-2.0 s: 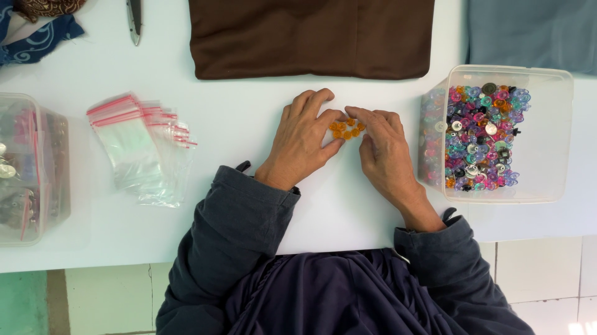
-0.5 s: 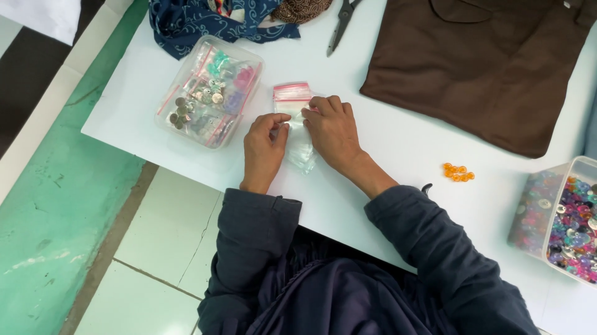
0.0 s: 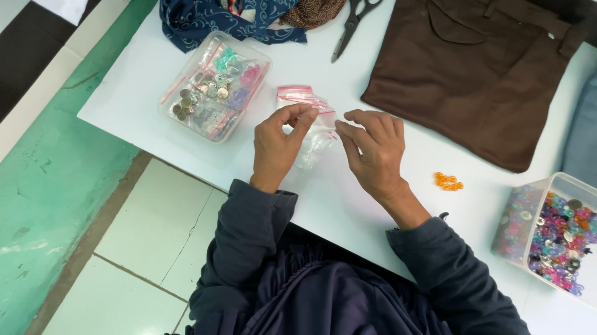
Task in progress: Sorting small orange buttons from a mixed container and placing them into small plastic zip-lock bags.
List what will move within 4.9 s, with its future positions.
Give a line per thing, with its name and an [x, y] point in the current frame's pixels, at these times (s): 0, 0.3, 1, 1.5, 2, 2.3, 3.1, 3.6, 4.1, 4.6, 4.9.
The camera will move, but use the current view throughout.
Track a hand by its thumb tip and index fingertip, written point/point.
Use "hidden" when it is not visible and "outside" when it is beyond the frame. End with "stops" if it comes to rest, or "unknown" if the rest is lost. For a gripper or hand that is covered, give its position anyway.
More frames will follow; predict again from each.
small clear zip-lock bag with red seal: [317, 141] [403, 149] [509, 133] [523, 152] [501, 141] [479, 162] [476, 155] [480, 166] [465, 171] stops
left hand: [314, 112]/[310, 110] [407, 132]/[415, 104] [504, 172]/[505, 154] [488, 159]/[500, 143] [477, 169]/[498, 146] [468, 177]/[490, 149] [481, 177]/[505, 162] [469, 177]/[511, 147] [464, 183]/[494, 151] [466, 190]/[493, 158] [466, 187]/[488, 160]
right hand: [341, 126]/[339, 126] [425, 152]/[429, 134] [483, 163]/[488, 164] [470, 166]/[481, 175] [477, 168]/[481, 173] [495, 168]/[498, 174] [480, 171]/[474, 181] [474, 177]/[458, 181] [469, 173]/[459, 187] [471, 177]/[463, 190] [478, 176]/[469, 186]

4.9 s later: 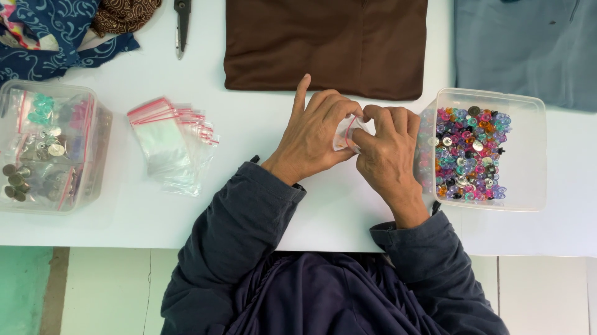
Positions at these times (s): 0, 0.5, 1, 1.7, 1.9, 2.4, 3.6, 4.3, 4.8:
small clear zip-lock bag with red seal: [348, 133] [334, 112] [332, 110] [334, 112] [348, 125] [306, 84] [348, 122] [326, 99] [338, 110]
small orange button: hidden hidden hidden hidden hidden [353, 134] [366, 117] hidden hidden
small orange button: hidden hidden hidden [345, 137] [345, 137] [345, 137] hidden hidden [365, 112]
left hand: [358, 145]/[361, 113] [348, 119]/[339, 90] [345, 123]/[335, 89] [346, 127]/[335, 93] [358, 141]/[352, 104] [330, 95]/[298, 64] [355, 137]/[353, 98] [344, 105]/[323, 75] [345, 121]/[337, 86]
right hand: [363, 130]/[360, 144] [394, 132]/[364, 109] [347, 131]/[352, 124] [373, 114]/[377, 113] [371, 117]/[375, 109] [383, 111]/[379, 102] [369, 119]/[371, 107] [341, 138]/[355, 135] [366, 116]/[373, 110]

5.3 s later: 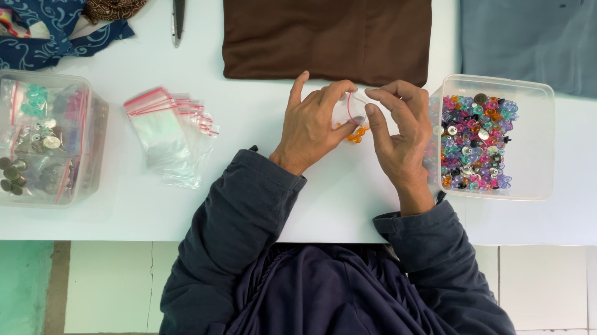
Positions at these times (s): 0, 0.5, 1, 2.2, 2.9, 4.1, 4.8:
small clear zip-lock bag with red seal: [349, 111] [339, 97] [346, 105] [342, 104] [349, 106] [347, 109] [329, 92]
small orange button: [351, 138] [349, 137] [371, 103] hidden hidden hidden hidden
small orange button: [360, 133] [360, 133] [360, 133] [360, 133] [360, 133] [367, 103] hidden
left hand: [358, 122]/[353, 88] [356, 107]/[336, 71] [353, 118]/[345, 82] [358, 118]/[345, 78] [363, 120]/[349, 83] [354, 119]/[351, 85] [345, 99]/[329, 70]
right hand: [371, 102]/[369, 92] [351, 136]/[353, 130] [373, 106]/[377, 99] [372, 126]/[370, 120] [377, 103]/[376, 90] [368, 108]/[372, 95] [354, 129]/[351, 119]

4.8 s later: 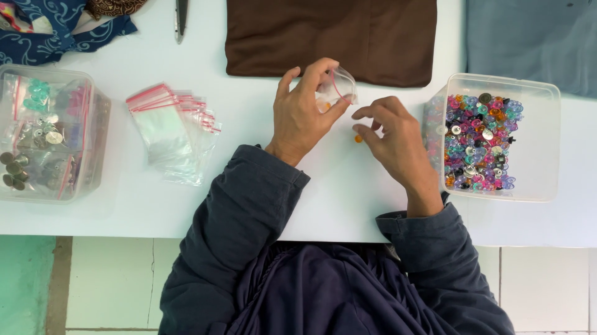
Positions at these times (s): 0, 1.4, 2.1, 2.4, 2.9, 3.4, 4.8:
small clear zip-lock bag with red seal: [334, 90] [346, 98] [362, 97] [380, 94] [368, 97] [374, 77] [379, 88]
left hand: [349, 98]/[334, 68] [366, 110]/[342, 76] [296, 60]/[299, 38] [299, 61]/[304, 41] [356, 115]/[362, 108] [356, 97]/[360, 98] [376, 119]/[364, 120]
right hand: [358, 128]/[355, 118] [358, 103]/[367, 97] [392, 95]/[395, 103] [415, 85]/[413, 96] [396, 78]/[396, 89] [368, 104]/[369, 103] [374, 108]/[375, 95]

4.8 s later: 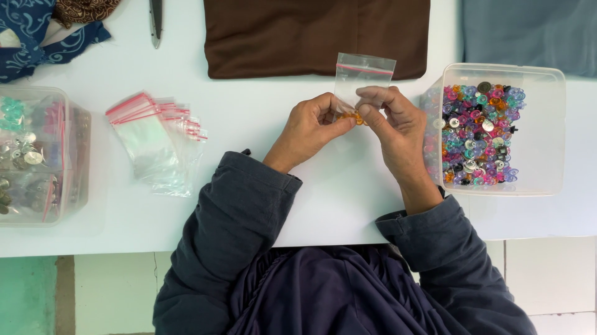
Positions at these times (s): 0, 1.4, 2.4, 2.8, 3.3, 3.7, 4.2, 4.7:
small clear zip-lock bag with red seal: [363, 86] [373, 82] [360, 78] [353, 100] [363, 97] [366, 92] [355, 97] [358, 87]
left hand: [361, 120]/[349, 121] [348, 99]/[357, 97] [357, 110]/[360, 102] [360, 117]/[361, 120] [352, 102]/[362, 107] [354, 108]/[358, 115] [353, 107]/[360, 104] [353, 101]/[355, 104]
right hand: [359, 107]/[359, 93] [358, 106]/[376, 76] [369, 100]/[384, 71] [363, 106]/[384, 65] [371, 101]/[404, 53] [371, 100]/[405, 53] [374, 100]/[399, 59] [356, 103]/[361, 103]

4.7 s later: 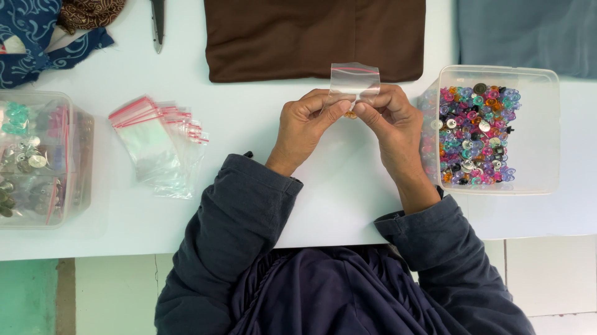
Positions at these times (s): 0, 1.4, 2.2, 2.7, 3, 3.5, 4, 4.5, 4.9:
small clear zip-lock bag with red seal: [354, 88] [378, 103] [374, 99] [362, 100] [360, 107] [365, 108] [358, 97] [364, 98] [363, 106]
left hand: [350, 102]/[353, 105] [367, 125]/[365, 127] [360, 111]/[363, 107] [357, 108]/[361, 105] [354, 106]/[358, 105] [364, 116]/[366, 113] [350, 101]/[353, 98] [353, 105]/[356, 103] [357, 108]/[360, 106]
right hand: [353, 104]/[358, 104] [355, 112]/[358, 102] [375, 95]/[375, 89] [371, 99]/[373, 92] [361, 106]/[365, 97] [377, 97]/[379, 91] [350, 115]/[355, 104] [357, 109]/[365, 101] [366, 105]/[369, 104]

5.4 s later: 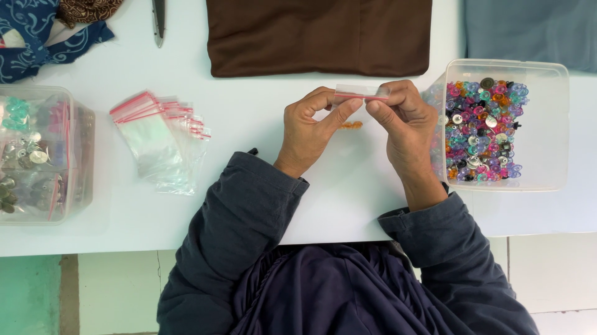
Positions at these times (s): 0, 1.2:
left hand: [361, 101]/[358, 103] [348, 95]/[350, 87]

